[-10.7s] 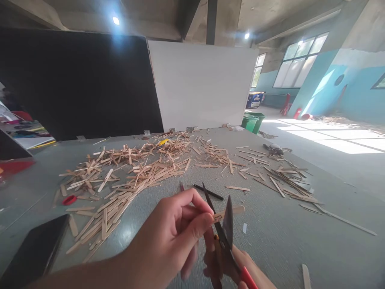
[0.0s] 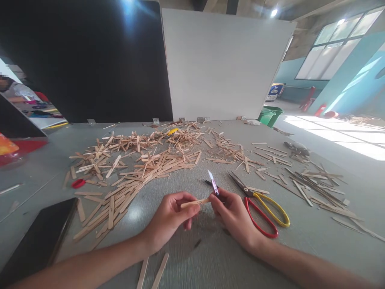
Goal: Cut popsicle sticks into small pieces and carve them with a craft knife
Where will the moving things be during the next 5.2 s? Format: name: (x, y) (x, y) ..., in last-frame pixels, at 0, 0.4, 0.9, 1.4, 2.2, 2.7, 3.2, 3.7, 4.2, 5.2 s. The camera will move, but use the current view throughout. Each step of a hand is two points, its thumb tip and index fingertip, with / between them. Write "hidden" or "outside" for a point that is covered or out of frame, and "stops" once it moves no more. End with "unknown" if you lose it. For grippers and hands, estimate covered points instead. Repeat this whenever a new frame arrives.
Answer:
wooden popsicle stick: (196, 203) (178, 189) (190, 189) (193, 190) (192, 190) (192, 191) (193, 194) (193, 195) (194, 194) (186, 198)
slim craft knife: (215, 187) (213, 187) (203, 205) (205, 203) (206, 204) (205, 205) (206, 206) (206, 209) (206, 207) (209, 198)
left hand: (203, 206)/(199, 209) (191, 187)/(190, 197) (193, 196)/(191, 190) (192, 195)/(191, 205) (192, 194)/(189, 205) (190, 197)/(190, 204) (189, 200)/(189, 209) (190, 201)/(190, 210) (191, 201)/(190, 209) (189, 194)/(183, 205)
right hand: (207, 194)/(212, 206) (209, 194)/(207, 199) (203, 214)/(196, 198) (205, 210)/(198, 195) (206, 212)/(198, 196) (205, 213)/(197, 198) (208, 214)/(199, 200) (207, 215)/(196, 203) (206, 217)/(196, 203) (209, 206)/(203, 200)

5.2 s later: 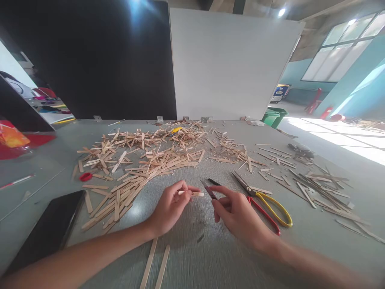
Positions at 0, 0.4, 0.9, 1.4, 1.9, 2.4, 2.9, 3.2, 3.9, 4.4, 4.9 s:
wooden popsicle stick: (190, 193) (186, 188) (192, 188) (194, 189) (194, 189) (196, 190) stops
slim craft knife: (212, 195) (209, 198) (208, 203) (209, 204) (209, 204) (211, 203) (214, 204) (213, 212) (211, 210) (210, 211) (212, 207)
left hand: (193, 189)/(187, 201) (196, 188)/(193, 182) (199, 192)/(201, 185) (200, 194)/(202, 186) (200, 194)/(202, 186) (201, 197)/(205, 189) (196, 201)/(205, 185) (196, 201)/(204, 184) (198, 200)/(204, 191) (198, 200)/(203, 194) (197, 201)/(204, 189)
right hand: (213, 203)/(206, 197) (211, 207)/(203, 196) (210, 212)/(200, 198) (211, 212)/(200, 198) (212, 213)/(201, 199) (214, 212)/(202, 199) (221, 213)/(210, 219) (217, 217)/(207, 222) (214, 215)/(201, 215) (214, 215)/(203, 218) (215, 218)/(204, 225)

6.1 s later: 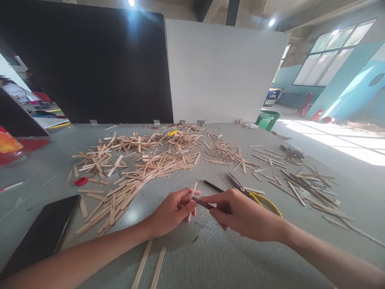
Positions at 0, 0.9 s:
wooden popsicle stick: (193, 193) (184, 184)
left hand: (199, 200)/(201, 201) (190, 185)/(185, 191)
right hand: (214, 211)/(198, 215) (230, 215)/(224, 217)

